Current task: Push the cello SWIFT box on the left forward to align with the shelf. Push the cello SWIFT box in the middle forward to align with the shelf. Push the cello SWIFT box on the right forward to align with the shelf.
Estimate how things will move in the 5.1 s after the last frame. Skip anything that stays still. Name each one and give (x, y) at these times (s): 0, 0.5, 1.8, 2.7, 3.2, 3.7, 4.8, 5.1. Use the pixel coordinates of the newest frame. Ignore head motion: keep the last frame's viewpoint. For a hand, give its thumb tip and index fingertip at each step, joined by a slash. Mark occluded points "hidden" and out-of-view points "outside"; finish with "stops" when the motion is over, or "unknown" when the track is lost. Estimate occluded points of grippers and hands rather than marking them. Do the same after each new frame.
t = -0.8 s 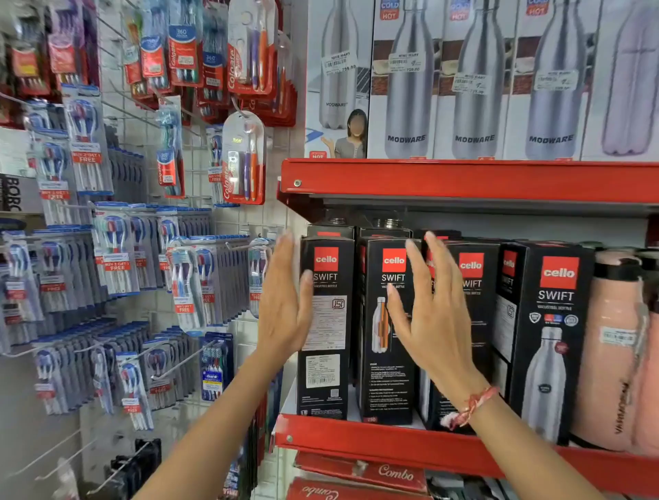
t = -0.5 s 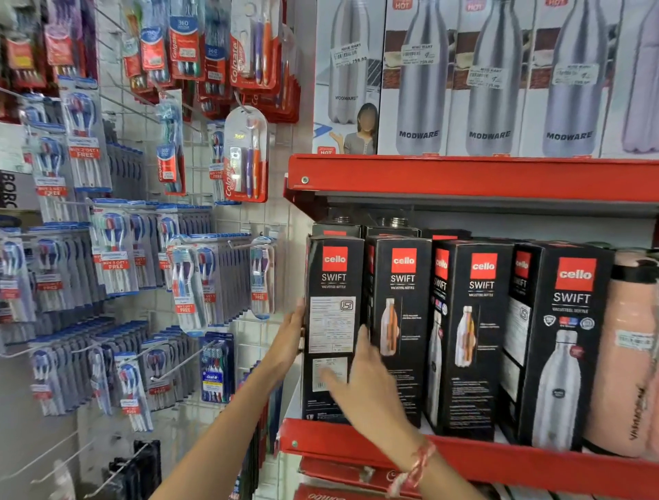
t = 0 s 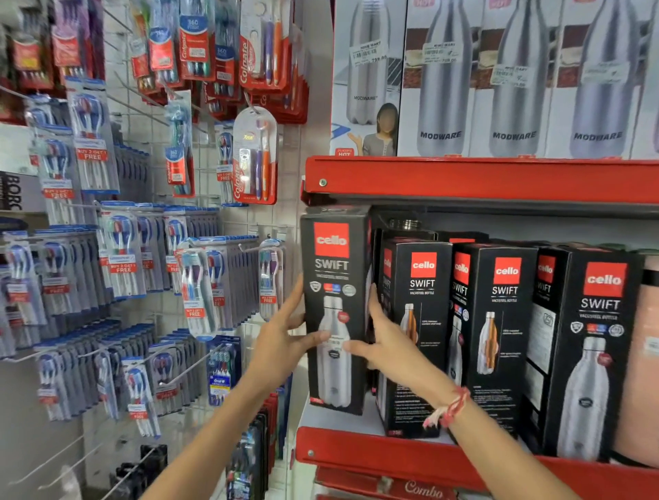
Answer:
black cello SWIFT box with price sticker: (337, 309) (348, 327) stops
black cello SWIFT box: (491, 340) (491, 340) (491, 340) (525, 314) (492, 331) stops
left hand: (327, 336)/(305, 276) (341, 345)/(319, 285) (409, 350)/(384, 294) (491, 352)/(451, 307) (491, 359)/(455, 305) (438, 341)/(438, 323) (396, 379)/(395, 359) (393, 373)/(386, 358)
right hand: (339, 341)/(370, 278) (359, 346)/(374, 302) (429, 330)/(453, 274) (491, 346)/(576, 277) (509, 347)/(524, 282) (474, 329)/(479, 284) (430, 383)/(442, 362) (422, 377)/(448, 349)

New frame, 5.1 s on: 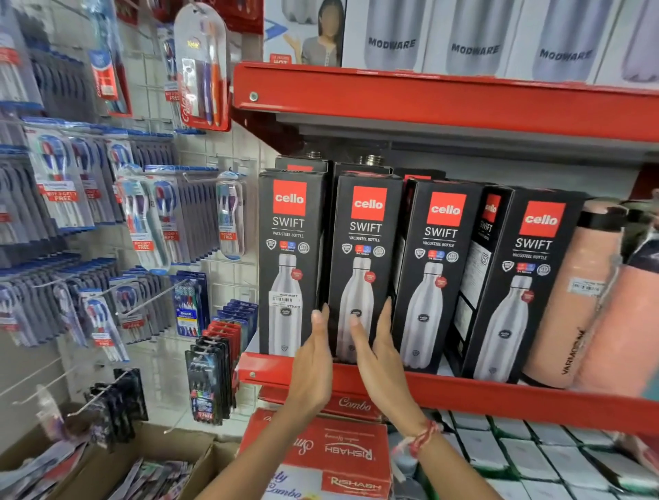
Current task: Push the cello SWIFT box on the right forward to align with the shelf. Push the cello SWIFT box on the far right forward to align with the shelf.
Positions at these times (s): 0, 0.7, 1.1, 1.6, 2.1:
black cello SWIFT box: (515, 285) (515, 285) (515, 285) (515, 285) (499, 283)
left hand: (321, 311)/(326, 299) (402, 325)/(397, 307) (408, 328)/(393, 306) (465, 321)/(459, 305) (485, 333)/(459, 318)
right hand: (352, 316)/(387, 292) (434, 330)/(455, 309) (441, 327)/(456, 299) (526, 337)/(530, 312) (507, 337)/(516, 307)

